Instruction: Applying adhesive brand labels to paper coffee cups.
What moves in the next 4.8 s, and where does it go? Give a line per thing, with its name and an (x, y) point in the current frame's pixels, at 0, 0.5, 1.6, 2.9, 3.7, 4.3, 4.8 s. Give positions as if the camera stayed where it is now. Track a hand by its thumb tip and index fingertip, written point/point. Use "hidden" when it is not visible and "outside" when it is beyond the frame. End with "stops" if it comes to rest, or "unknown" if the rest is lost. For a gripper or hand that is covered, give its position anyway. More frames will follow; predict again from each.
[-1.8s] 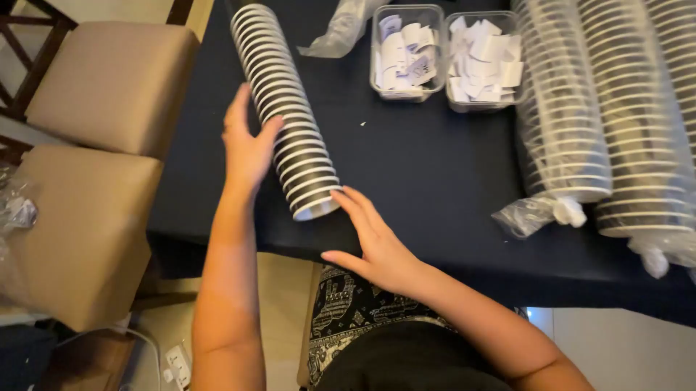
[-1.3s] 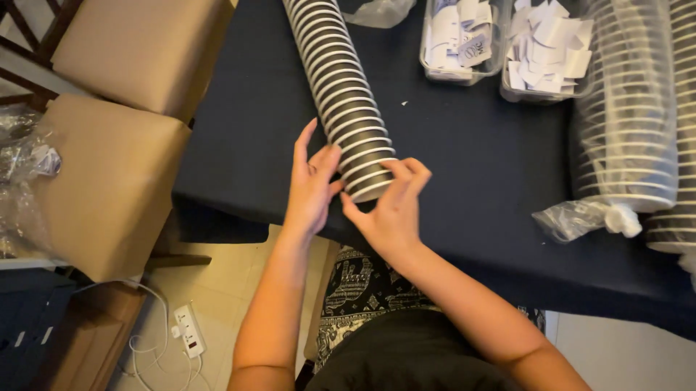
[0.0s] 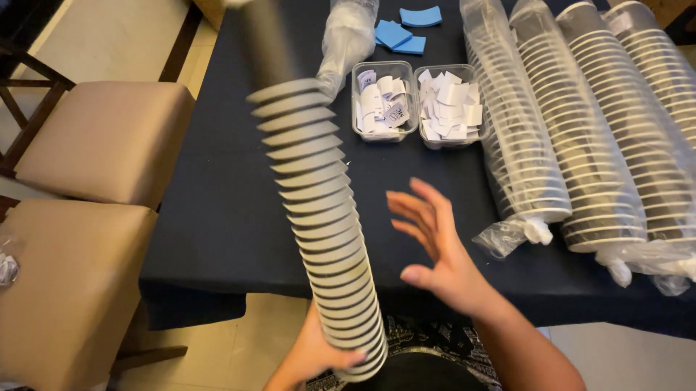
long stack of black paper cups: (313, 195) (384, 271) (443, 292) (365, 275) (402, 347) (395, 291) (401, 324)
black paper cup: hidden hidden (518, 193) (453, 159) hidden hidden hidden
black paper cup: hidden hidden hidden hidden (446, 254) (436, 178) (430, 187)
left hand: (363, 355)/(340, 286) outside/(347, 328) (451, 319)/(438, 200) (373, 312)/(379, 228) (433, 341)/(388, 226) (409, 339)/(382, 235) (444, 320)/(421, 241)
right hand: (408, 271)/(416, 186) (398, 249)/(393, 222) (510, 194)/(532, 115) (433, 167)/(477, 113) (458, 294)/(415, 179) (412, 196)/(444, 150) (413, 286)/(448, 187)

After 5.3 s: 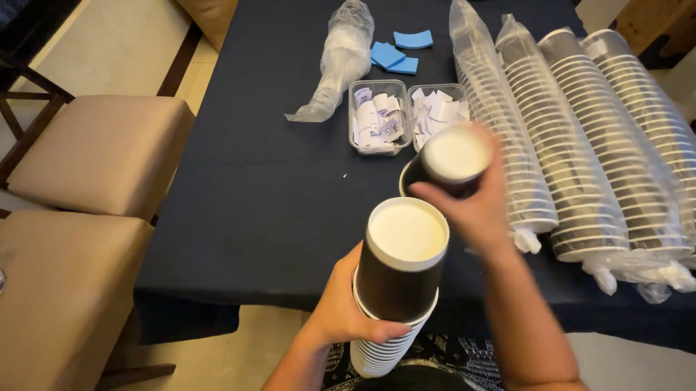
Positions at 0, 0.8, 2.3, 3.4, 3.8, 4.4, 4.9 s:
long stack of black paper cups: (396, 293) (396, 331) (396, 298) (435, 312) (423, 307) (412, 353) (404, 305)
black paper cup: (446, 168) (427, 182) hidden hidden hidden hidden hidden
black paper cup: hidden (467, 243) (429, 198) hidden hidden hidden hidden
black paper cup: hidden hidden (484, 142) (432, 198) hidden hidden hidden
black paper cup: hidden hidden hidden (500, 144) (450, 167) (450, 167) hidden
black paper cup: hidden hidden hidden hidden hidden (551, 324) (450, 160)
left hand: (407, 325)/(399, 240) (403, 343)/(413, 280) (398, 326)/(401, 254) (440, 361)/(433, 268) (433, 356)/(418, 263) (438, 385)/(445, 284) (418, 353)/(405, 268)
right hand: (419, 185)/(470, 128) (422, 268)/(438, 168) (435, 172)/(538, 99) (474, 164)/(540, 111) (496, 200)/(515, 149) (611, 375)/(553, 220) (450, 182)/(500, 127)

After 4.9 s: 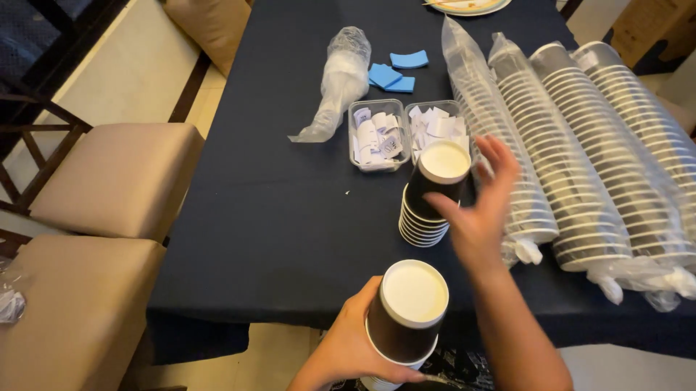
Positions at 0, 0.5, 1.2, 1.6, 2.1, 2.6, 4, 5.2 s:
long stack of black paper cups: (405, 324) (401, 370) (401, 317) (403, 379) (400, 319) (403, 354) (410, 362) (404, 355)
black paper cup: hidden (419, 323) (441, 178) (441, 178) hidden hidden hidden hidden
black paper cup: hidden hidden hidden (435, 329) (446, 163) (446, 164) hidden hidden
black paper cup: hidden hidden hidden hidden hidden (411, 311) (450, 153) hidden
black paper cup: hidden hidden hidden hidden hidden hidden (414, 311) (447, 149)
left hand: (420, 373)/(405, 286) (419, 380)/(419, 258) (418, 350)/(394, 268) (416, 386)/(416, 276) (417, 349)/(398, 283) (421, 362)/(409, 275) (424, 359)/(418, 307) (418, 375)/(415, 319)
right hand: (442, 202)/(489, 147) (412, 357)/(427, 268) (438, 304)/(452, 205) (436, 360)/(446, 266) (423, 176)/(482, 119) (395, 332)/(401, 261) (390, 328)/(405, 284) (431, 308)/(434, 282)

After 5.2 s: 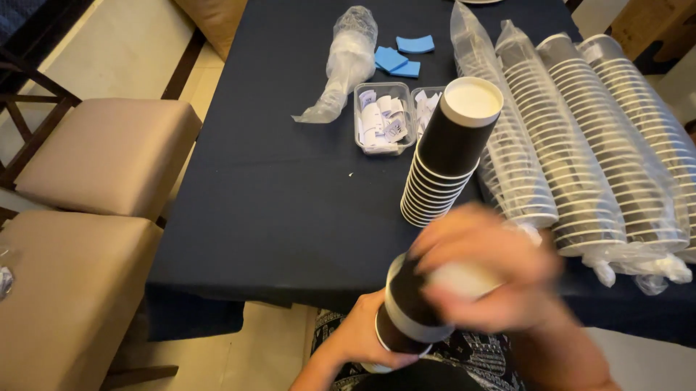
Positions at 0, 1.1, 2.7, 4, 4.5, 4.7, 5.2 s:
long stack of black paper cups: (400, 335) (396, 329) (339, 169) stops
black paper cup: (437, 288) (469, 115) (469, 115) hidden hidden hidden hidden
black paper cup: hidden (428, 279) (489, 93) hidden hidden hidden (489, 104)
left hand: (413, 355)/(411, 302) (420, 339)/(402, 257) (442, 52)/(405, 12) (496, 119)/(422, 44) (488, 162)/(413, 99) (456, 240)/(400, 193) (374, 211)/(305, 154)
right hand: (437, 285)/(440, 260) (409, 252)/(410, 240) (513, 47)/(497, 9) unknown

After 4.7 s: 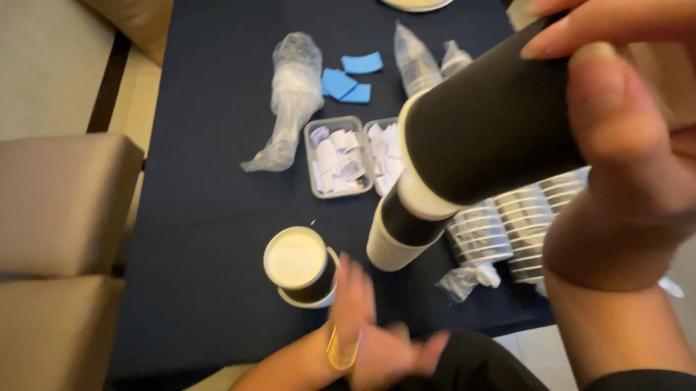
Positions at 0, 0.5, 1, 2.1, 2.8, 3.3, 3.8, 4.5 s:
long stack of black paper cups: (303, 267) (303, 267) (297, 298) (267, 308) (243, 301) (267, 308) (256, 304) (272, 319)
black paper cup: hidden hidden (303, 282) (295, 252) hidden hidden hidden hidden
black paper cup: hidden hidden hidden (255, 298) (309, 247) (302, 251) hidden hidden
black paper cup: hidden hidden hidden hidden hidden (246, 301) (301, 240) (306, 250)
left hand: (430, 337)/(371, 304) (347, 301)/(266, 253) (336, 298)/(297, 264) (304, 306)/(263, 272) (276, 316)/(230, 287) (297, 314)/(268, 286) (289, 315)/(252, 282) (304, 323)/(269, 283)

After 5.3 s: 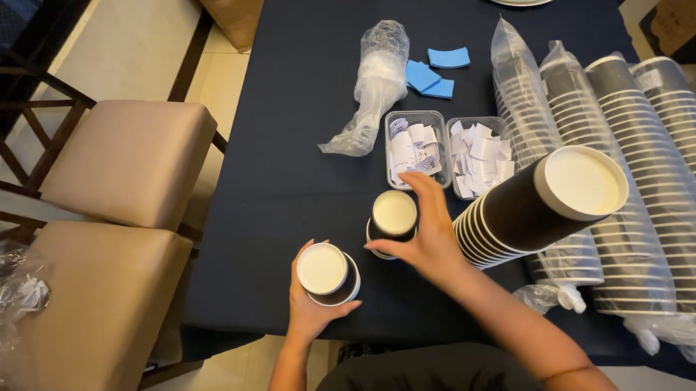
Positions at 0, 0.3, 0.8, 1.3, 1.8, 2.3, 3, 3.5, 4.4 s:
long stack of black paper cups: (328, 276) (344, 287) (328, 274) (322, 271) (327, 275) (332, 281) (338, 300) (324, 272) (313, 277)
black paper cup: hidden (355, 282) (423, 258) (396, 215) (396, 215) hidden hidden hidden hidden
black paper cup: hidden hidden hidden hidden (353, 311) (398, 209) (398, 209) hidden hidden
black paper cup: hidden hidden hidden hidden hidden hidden (380, 280) (397, 208) hidden
left hand: (358, 301)/(311, 246) (371, 297)/(344, 260) (355, 289)/(325, 258) (352, 284)/(304, 254) (376, 306)/(345, 257) (360, 293)/(321, 256) (382, 311)/(352, 259) (358, 287)/(305, 253) (351, 295)/(321, 251)
right hand: (369, 244)/(401, 181) (335, 310)/(339, 255) (409, 309)/(419, 236) (370, 232)/(398, 179) (357, 349)/(329, 283) (382, 231)/(431, 167) (376, 319)/(361, 247) (359, 286)/(411, 199) (372, 218)/(425, 137)

